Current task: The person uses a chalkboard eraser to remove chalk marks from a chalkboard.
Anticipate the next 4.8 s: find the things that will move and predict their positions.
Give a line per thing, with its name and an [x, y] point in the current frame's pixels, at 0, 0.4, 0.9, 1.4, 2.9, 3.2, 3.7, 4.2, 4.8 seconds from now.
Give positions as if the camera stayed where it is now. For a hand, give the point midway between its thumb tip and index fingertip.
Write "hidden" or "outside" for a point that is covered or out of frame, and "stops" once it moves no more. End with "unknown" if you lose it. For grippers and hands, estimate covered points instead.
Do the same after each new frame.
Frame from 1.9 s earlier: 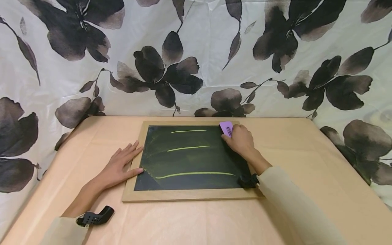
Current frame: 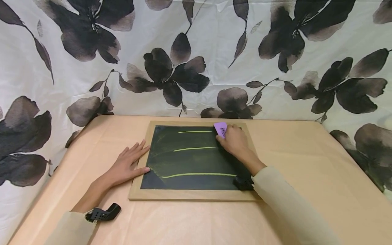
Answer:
purple chalkboard eraser: [222, 131] [217, 131] [208, 128] [186, 128] [216, 135] [232, 136] [226, 133] [204, 129] [178, 129]
right hand: [228, 133] [222, 134] [214, 131] [192, 131] [222, 136] [238, 137] [232, 135] [209, 131] [182, 130]

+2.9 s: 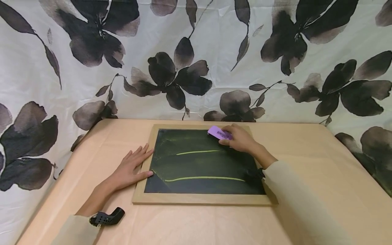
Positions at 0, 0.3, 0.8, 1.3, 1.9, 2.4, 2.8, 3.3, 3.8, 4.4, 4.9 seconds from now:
purple chalkboard eraser: [219, 135] [235, 135] [229, 133] [207, 129] [181, 130] [177, 135] [194, 130] [231, 134] [232, 139] [224, 140] [208, 139]
right hand: [226, 136] [241, 136] [235, 134] [212, 131] [186, 131] [183, 136] [200, 130] [236, 135] [237, 141] [229, 140] [212, 139]

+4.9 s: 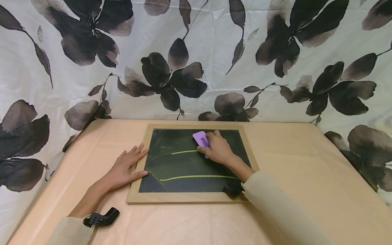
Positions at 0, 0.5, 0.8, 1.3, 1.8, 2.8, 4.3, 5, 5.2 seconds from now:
purple chalkboard eraser: [202, 142] [180, 144] [168, 147] [171, 150] [197, 144] [229, 146] [165, 147] [165, 162] [170, 167]
right hand: [206, 142] [184, 144] [173, 148] [175, 152] [200, 145] [234, 146] [169, 147] [169, 163] [172, 167]

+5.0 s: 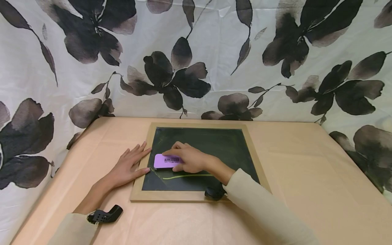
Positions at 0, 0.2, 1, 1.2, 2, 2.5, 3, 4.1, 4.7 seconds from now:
purple chalkboard eraser: [168, 162] [173, 166] [219, 158] [231, 162] [241, 166] [242, 167] [236, 168] [194, 166] [184, 168]
right hand: [171, 162] [174, 167] [222, 158] [235, 162] [244, 165] [245, 166] [239, 167] [197, 165] [187, 167]

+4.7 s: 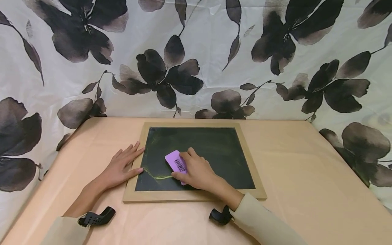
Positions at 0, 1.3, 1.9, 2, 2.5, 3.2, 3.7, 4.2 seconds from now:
purple chalkboard eraser: [177, 165] [163, 172] [194, 162] [202, 160] [231, 155] [233, 160] [202, 158] [177, 160]
right hand: [180, 165] [165, 172] [196, 162] [204, 160] [234, 154] [235, 159] [205, 158] [179, 160]

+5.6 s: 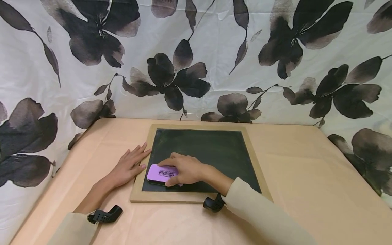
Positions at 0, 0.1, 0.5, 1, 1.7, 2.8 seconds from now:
purple chalkboard eraser: [164, 175] [166, 176] [178, 180] [205, 180] [237, 164] [269, 142]
right hand: [166, 175] [168, 177] [180, 181] [207, 180] [239, 166] [275, 138]

